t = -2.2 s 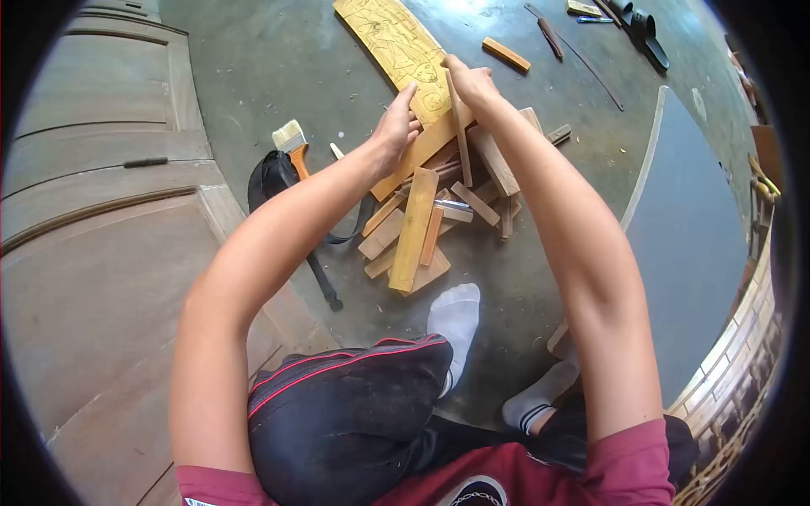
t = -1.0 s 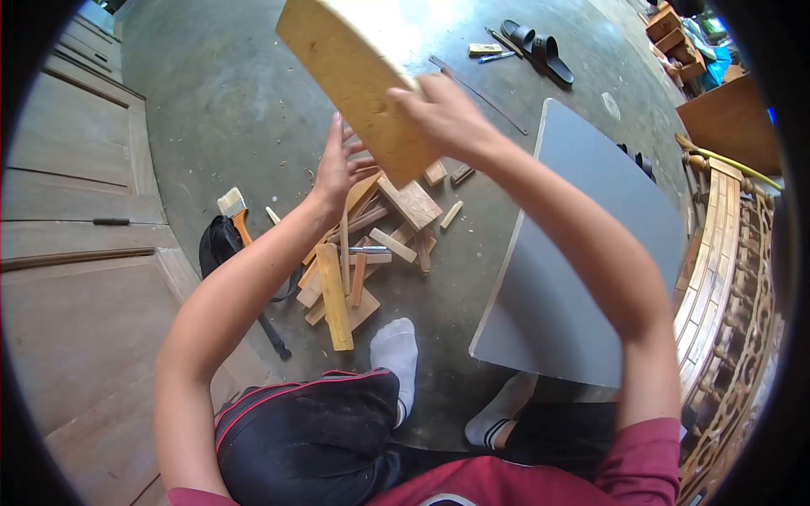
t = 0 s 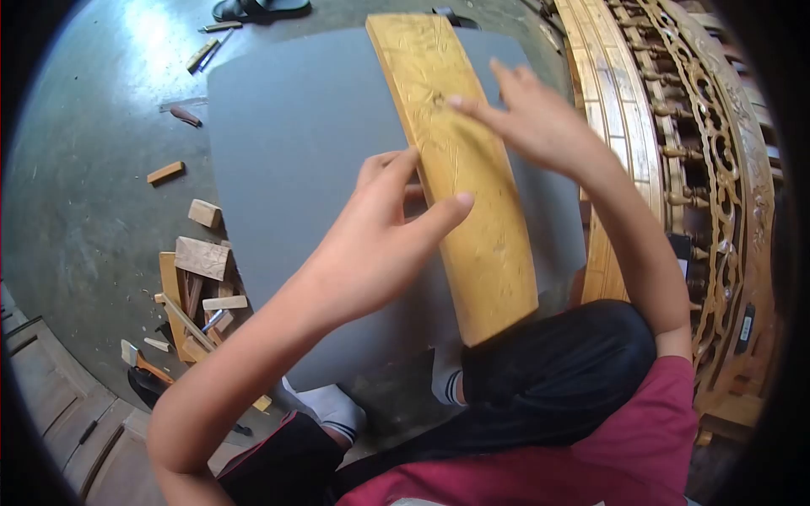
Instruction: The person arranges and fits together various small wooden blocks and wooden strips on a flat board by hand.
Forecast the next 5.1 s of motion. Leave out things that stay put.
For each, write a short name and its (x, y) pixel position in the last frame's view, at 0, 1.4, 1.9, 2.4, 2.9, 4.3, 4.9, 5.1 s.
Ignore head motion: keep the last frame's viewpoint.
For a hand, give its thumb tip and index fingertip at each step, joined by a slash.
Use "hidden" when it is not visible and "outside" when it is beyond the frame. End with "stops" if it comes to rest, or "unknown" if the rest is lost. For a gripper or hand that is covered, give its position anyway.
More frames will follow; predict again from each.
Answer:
wide carved yellow plank: (458, 177) (558, 188) (555, 164) (557, 155) (558, 156) (553, 156) (551, 152) (549, 151)
left hand: (460, 197)/(421, 151) (548, 311)/(564, 241) (541, 284)/(559, 226) (548, 277)/(557, 225) (548, 282)/(559, 228) stops
right hand: (450, 106)/(496, 60) (510, 108)/(552, 73) (504, 113)/(546, 75) (505, 107)/(551, 72) (505, 106)/(553, 68) (501, 104)/(550, 68) (498, 104)/(550, 68) (517, 91)/(559, 72)

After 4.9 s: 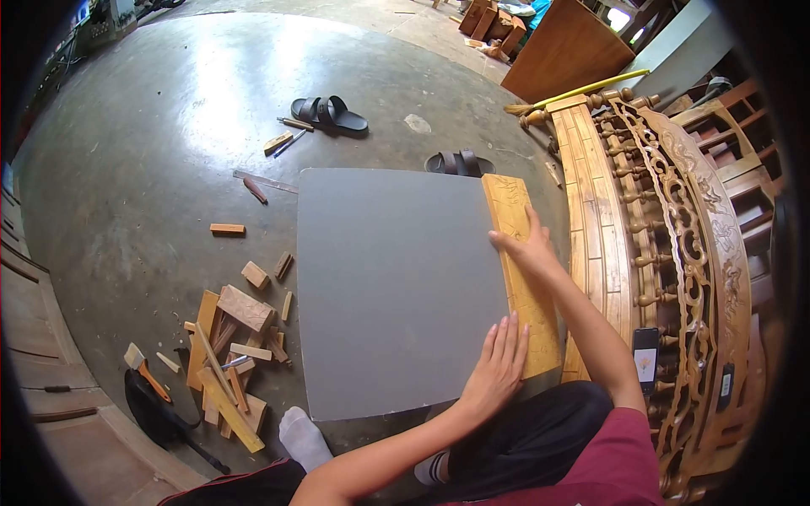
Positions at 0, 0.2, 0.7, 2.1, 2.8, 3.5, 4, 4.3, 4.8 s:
left hand: (519, 371)/(521, 325) (519, 370)/(522, 324) (519, 367)/(521, 324) (524, 380)/(527, 325) (522, 378)/(527, 325) (523, 374)/(525, 324) (522, 369)/(524, 323) (524, 367)/(517, 321) (247, 276)/(249, 264)
right hand: (491, 238)/(533, 209) (505, 229)/(541, 210) (561, 309)/(543, 309) (556, 316)/(544, 323) (534, 216)/(523, 230) (511, 171)/(512, 186) (521, 197)/(517, 205) (535, 226)/(539, 217) (412, 267)/(383, 233)

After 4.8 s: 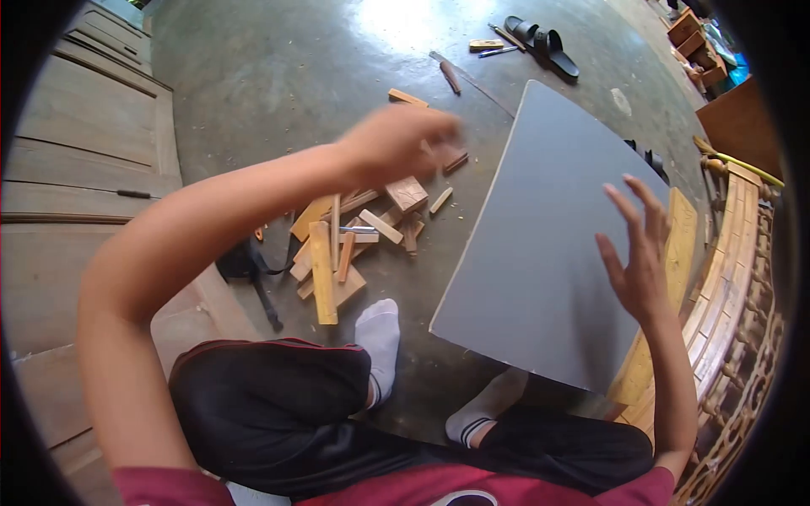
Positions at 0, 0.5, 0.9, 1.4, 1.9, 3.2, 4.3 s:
longer yellow wooden strip: (310, 218) (329, 194) (408, 70) (554, 266) (665, 262) (655, 242) (656, 258)
shorter yellow wooden strip: (323, 272) (323, 272) (323, 272) (323, 272) (323, 272) (323, 272) (365, 255)
left hand: (447, 150)/(452, 139) (357, 183)/(345, 162) (406, 99)/(402, 64) (501, 410)/(530, 429) (449, 371)/(504, 348) (451, 267)/(476, 226) (376, 174)/(362, 185)
right hand: (610, 237)/(612, 188) (577, 258)/(573, 217) (595, 267)/(596, 232) (573, 339)/(546, 246) (652, 232)/(682, 204) (657, 218)/(673, 199) (585, 243)/(587, 197)

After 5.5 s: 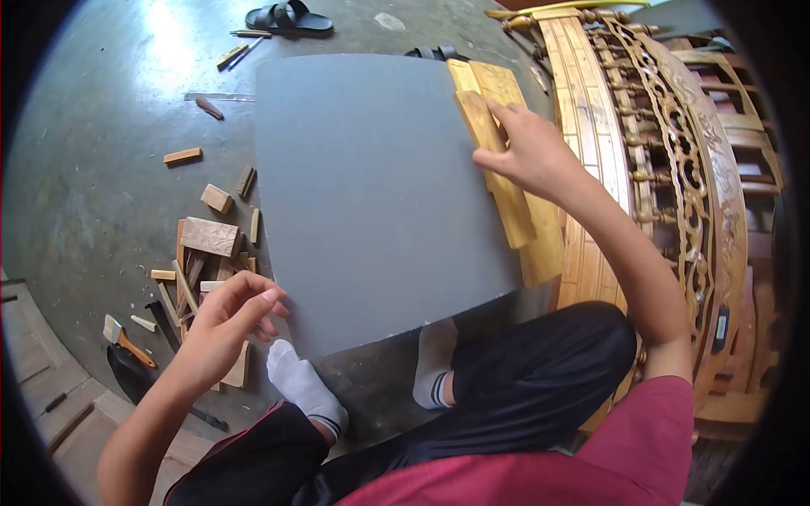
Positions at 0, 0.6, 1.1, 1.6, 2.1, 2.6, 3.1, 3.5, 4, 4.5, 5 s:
shorter yellow wooden strip: (497, 171) (453, 119) (458, 120) stops
wide pale wooden block: (235, 364) (235, 364) (235, 364) (235, 364) (232, 358) (242, 365) (408, 268) (397, 262) (509, 236) (507, 224) (509, 235)
left hand: (270, 290)/(279, 297) (192, 241)/(203, 250) (160, 272)/(164, 272) (207, 357)/(175, 340) (247, 382)/(215, 382) (235, 360)/(221, 384) (292, 295)/(304, 337) (314, 309)/(305, 334) (317, 320)/(304, 339) (203, 246)/(204, 272) (178, 285)/(167, 279)
right hand: (479, 150)/(494, 102) (437, 98)/(441, 63) (436, 88)/(435, 57) (426, 100)/(414, 63) (430, 108)/(415, 71) (423, 129)/(404, 92) (365, 350)/(288, 326) (413, 298)/(374, 240) (498, 242)/(521, 190) (494, 227)/(513, 169) (438, 233)/(419, 170)

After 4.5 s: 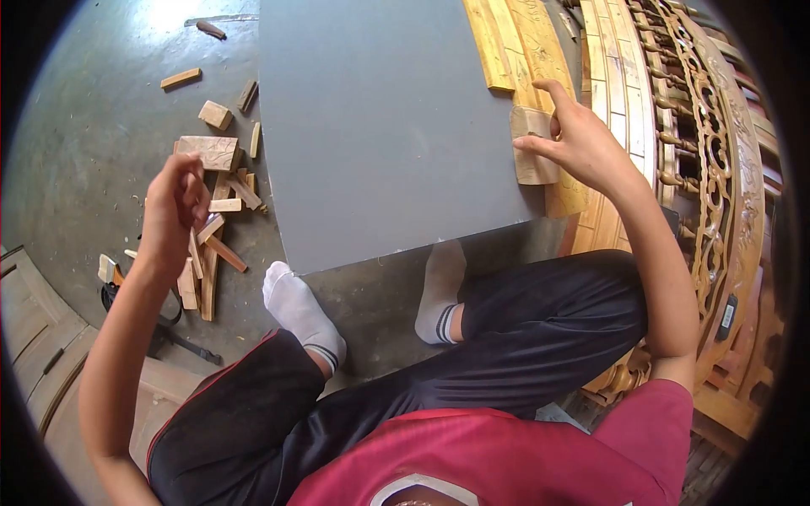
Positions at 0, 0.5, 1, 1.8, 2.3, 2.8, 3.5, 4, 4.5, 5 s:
narrow pale wooden block: (187, 285) (187, 285) (187, 285) (154, 255) (518, 205) (521, 209) (528, 203) stops
reddish-brown wooden block: (209, 153) (209, 153) (209, 153) (209, 153) (209, 153) (209, 153) (209, 153) (209, 153) (209, 153) (192, 134)
left hand: (190, 151)/(190, 180) (169, 208)/(159, 204) (182, 190)/(174, 131) (148, 268)/(144, 258) (484, 236)/(495, 204) (486, 231)/(499, 198) (518, 224)/(512, 188) (512, 216)/(499, 176) (205, 152)/(203, 133) (177, 159)/(183, 123)
right hand: (521, 144)/(544, 88) (462, 132)/(443, 63) (372, 183)/(327, 116) (529, 100)/(517, 46) (615, 120)/(593, 76) (606, 138)/(579, 89) (587, 136)/(562, 93) (543, 132)/(524, 80) (451, 132)/(430, 70) (472, 124)/(456, 77)

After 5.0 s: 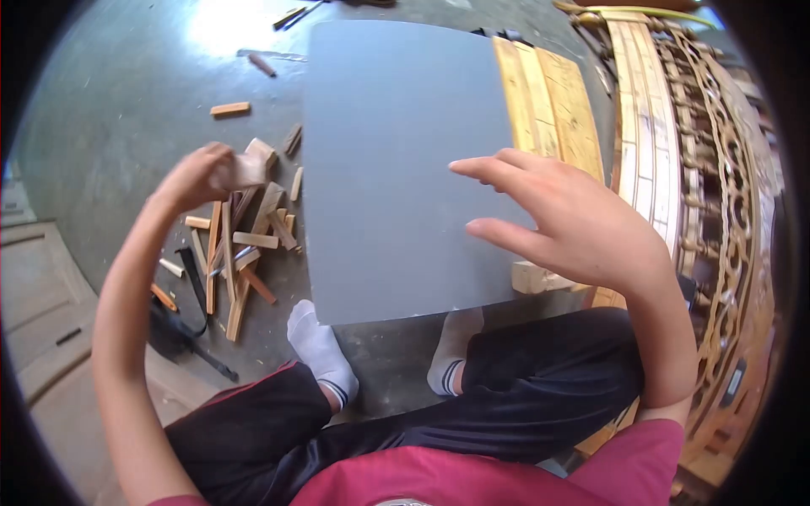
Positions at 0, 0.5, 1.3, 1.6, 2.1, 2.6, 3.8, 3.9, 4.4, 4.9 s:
reddish-brown wooden block: (238, 172) (423, 150) (517, 223) (520, 224) (519, 220) (519, 224) (524, 208) stops
long brown wooden strip: (251, 259) (251, 259) (251, 259) (251, 259) (251, 259) (251, 259) (251, 259) (251, 259) (251, 259) (235, 185)
left hand: (222, 192)/(230, 160) (383, 124)/(452, 101) (490, 243)/(546, 199) (505, 258)/(550, 198) (503, 262)/(545, 204) (504, 267)/(544, 205) (250, 25)/(275, 20) (195, 70)/(202, 72) (287, 209)/(258, 203) (214, 101)/(206, 109)
right hand: (484, 220)/(478, 168) (594, 161)/(590, 120) (576, 179)/(575, 120) (574, 179)/(571, 123) (572, 191)/(549, 168) (566, 188)/(543, 167) (523, 204)/(498, 129) (497, 237)/(448, 162) (446, 244)/(384, 190) (446, 255)/(401, 195)

